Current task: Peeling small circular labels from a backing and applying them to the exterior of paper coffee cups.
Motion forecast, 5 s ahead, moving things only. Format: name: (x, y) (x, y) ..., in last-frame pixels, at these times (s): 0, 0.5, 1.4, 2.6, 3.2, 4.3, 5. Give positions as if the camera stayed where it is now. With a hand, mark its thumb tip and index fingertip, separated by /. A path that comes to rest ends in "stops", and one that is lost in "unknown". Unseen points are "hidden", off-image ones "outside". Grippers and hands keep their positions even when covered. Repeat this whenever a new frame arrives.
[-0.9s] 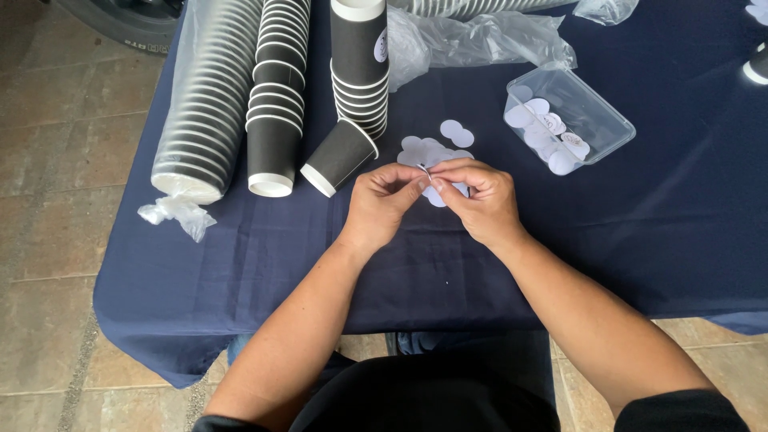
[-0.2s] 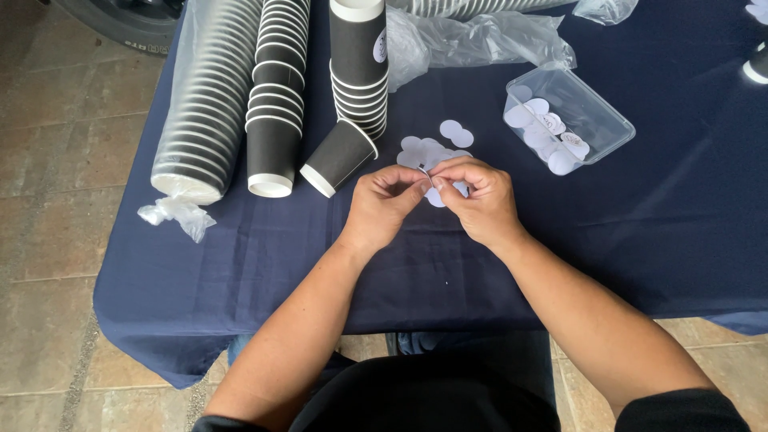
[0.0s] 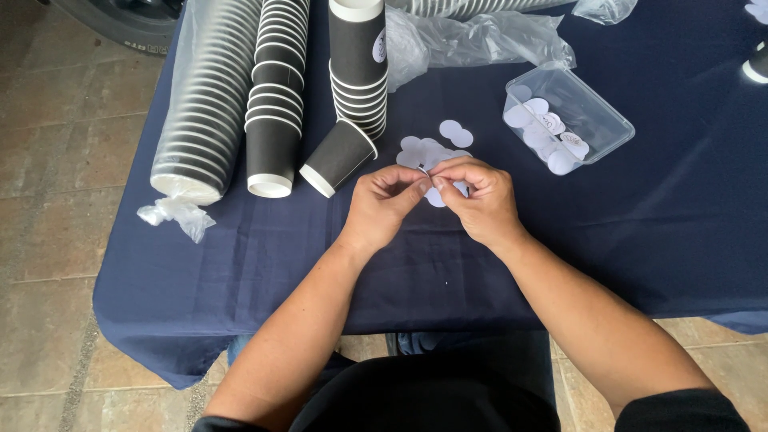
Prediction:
black paper coffee cup: (340, 157) (340, 157) (340, 157) (407, 164) (436, 178) (412, 179) (413, 180)
round white logo label: (428, 175) (428, 175) (464, 140) (466, 107) (494, 90) (421, 187) (422, 183)
left hand: (430, 182)/(433, 177) (430, 180)/(431, 178) (422, 176)/(424, 172) (426, 192)/(387, 141) (442, 182)/(429, 162) (407, 165)/(411, 159) (407, 164)/(415, 157)
right hand: (434, 182)/(432, 182) (435, 182)/(434, 181) (482, 145)/(475, 139) (466, 162)/(473, 117) (446, 179)/(502, 108) (436, 191)/(431, 186) (436, 190)/(428, 184)

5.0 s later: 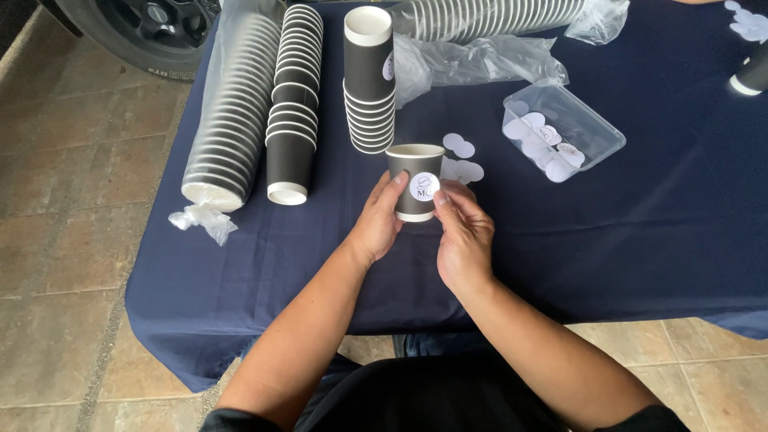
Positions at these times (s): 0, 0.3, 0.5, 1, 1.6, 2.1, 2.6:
left hand: (410, 169)/(417, 164) (411, 169)/(418, 164) (419, 176)/(418, 165) (427, 178)/(423, 167) (430, 191)/(422, 181) (440, 201)/(413, 169) (420, 200)/(388, 154)
right hand: (436, 192)/(429, 186) (435, 192)/(430, 186) (434, 190)/(429, 185) (431, 193)/(430, 187) (434, 189)/(443, 182) stops

